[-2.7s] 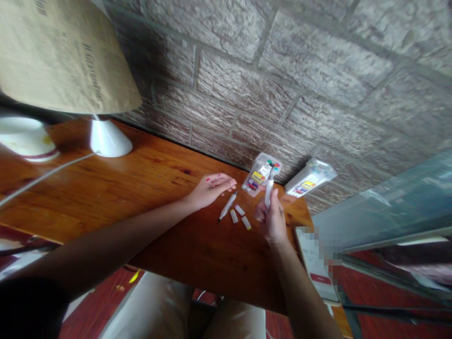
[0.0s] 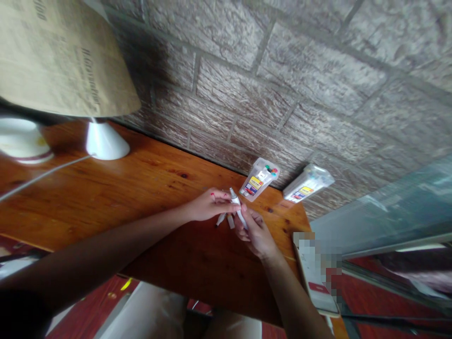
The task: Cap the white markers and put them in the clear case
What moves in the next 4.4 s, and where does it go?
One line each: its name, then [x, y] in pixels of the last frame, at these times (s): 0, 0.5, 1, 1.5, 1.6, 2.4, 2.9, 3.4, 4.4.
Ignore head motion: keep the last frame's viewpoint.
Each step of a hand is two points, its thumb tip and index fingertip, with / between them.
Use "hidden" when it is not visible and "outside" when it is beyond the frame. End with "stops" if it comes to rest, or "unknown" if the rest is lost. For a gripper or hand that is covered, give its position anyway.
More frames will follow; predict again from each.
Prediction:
white marker with pink ends: [238, 208] [242, 205] [239, 205] [237, 206] [238, 204] [216, 169] [221, 180] [222, 187] [223, 192]
white cap with pink end: hidden hidden hidden hidden hidden [259, 223] [255, 219] [250, 214] [243, 203]
left hand: [241, 209]/[241, 208] [245, 211]/[246, 213] [243, 207]/[241, 210] [245, 224]/[249, 221] [244, 218]/[248, 216] [226, 179]/[229, 182] [231, 185]/[235, 188] [232, 195]/[238, 198] [234, 199]/[240, 196]
right hand: [242, 204]/[239, 221] [246, 201]/[241, 221] [246, 200]/[236, 219] [248, 197]/[234, 202] [249, 197]/[235, 200] [257, 212]/[255, 200] [254, 211]/[251, 202] [252, 199]/[242, 218] [246, 207]/[247, 199]

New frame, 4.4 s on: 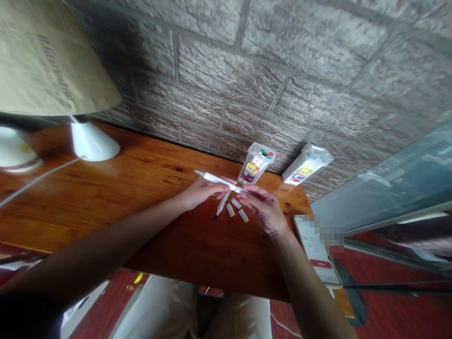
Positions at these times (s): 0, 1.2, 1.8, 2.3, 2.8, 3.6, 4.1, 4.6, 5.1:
white marker with pink ends: [218, 181] [231, 190] [247, 187] [243, 185] [211, 178] [226, 184] [227, 189] [230, 195] [252, 185]
white cap with pink end: [239, 190] hidden hidden hidden [203, 196] hidden hidden hidden hidden
white cap with pink end: [236, 203] [236, 203] [236, 203] [236, 203] [236, 203] [242, 194] [246, 188] [248, 197] [270, 176]
left hand: [230, 187]/[236, 184] [237, 189]/[244, 191] [231, 175]/[236, 185] [237, 188]/[240, 190] [222, 160]/[218, 176] [232, 190]/[232, 191] [232, 192]/[231, 193] [235, 200]/[237, 196] [236, 201]/[236, 200]
right hand: [242, 194]/[244, 185] [238, 193]/[230, 197] [251, 184]/[247, 199] [248, 185]/[242, 199] [252, 185]/[251, 186] unknown

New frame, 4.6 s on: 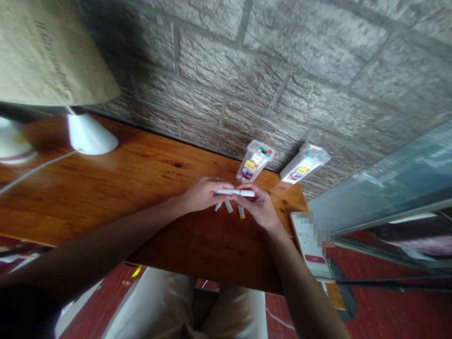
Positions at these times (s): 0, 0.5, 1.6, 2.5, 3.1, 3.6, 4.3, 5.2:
white marker with pink ends: [230, 192] [251, 183] [277, 198] [272, 198] [272, 199] [277, 183] [273, 169] [253, 178]
white cap with pink end: [248, 193] [270, 173] [298, 189] [291, 189] [290, 191] [305, 177] hidden hidden
left hand: [234, 197]/[236, 193] [235, 198]/[235, 197] [231, 186]/[231, 188] [229, 181]/[230, 189] [228, 182]/[229, 189] [229, 183]/[230, 189] [228, 183]/[231, 186] [231, 178]/[228, 189]
right hand: [235, 196]/[238, 190] [264, 177]/[259, 178] [315, 179]/[288, 200] [320, 180]/[282, 200] [306, 176]/[282, 199] [295, 174]/[282, 177] [280, 174]/[282, 169] [262, 181]/[261, 174]

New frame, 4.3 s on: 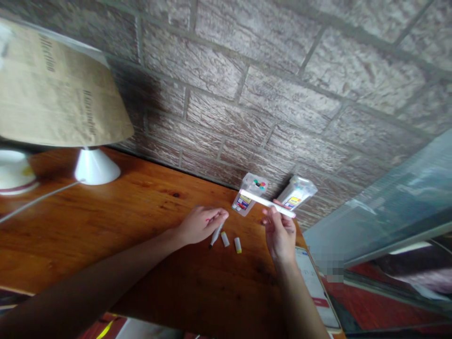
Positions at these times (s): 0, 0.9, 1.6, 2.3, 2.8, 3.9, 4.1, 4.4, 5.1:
white marker with pink ends: [268, 203] [249, 211] [278, 193] [275, 190] [258, 195] stops
white marker with yellow ends: [217, 233] [217, 233] [217, 233] [217, 233] [217, 233] [215, 228] [222, 212] [225, 213] [230, 226]
white cap with yellow end: [225, 239] [225, 239] [225, 239] [225, 239] [225, 239] [226, 238] [226, 229] [246, 213] [260, 209]
left hand: [226, 215]/[228, 217] [229, 211]/[225, 221] [226, 212]/[229, 212] [227, 213]/[229, 215] [228, 213]/[230, 216] [218, 225]/[213, 228] [224, 212]/[220, 217] [228, 211]/[227, 214] [229, 232]/[231, 225]
right hand: [274, 207]/[275, 202] [258, 215]/[257, 206] [284, 205]/[283, 198] [288, 205]/[286, 193] [279, 209]/[275, 198] [224, 240]/[225, 236] [226, 233]/[225, 231] [245, 216]/[243, 214] [262, 209]/[261, 204]

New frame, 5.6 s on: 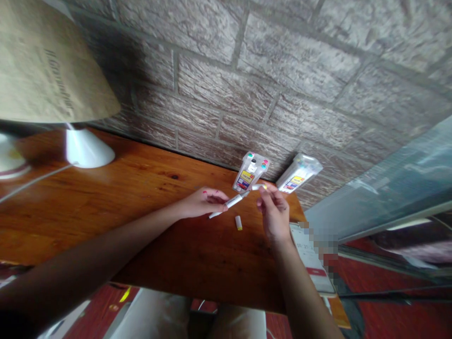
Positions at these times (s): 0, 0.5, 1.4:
white marker with yellow ends: [228, 204] [228, 209] [241, 211]
white cap with yellow end: [259, 187] [247, 198] [256, 193]
left hand: [228, 213]/[230, 207] [228, 212]/[230, 209] [232, 218]/[234, 216]
right hand: [260, 191]/[260, 187] [248, 197]/[247, 194] [248, 196]/[241, 195]

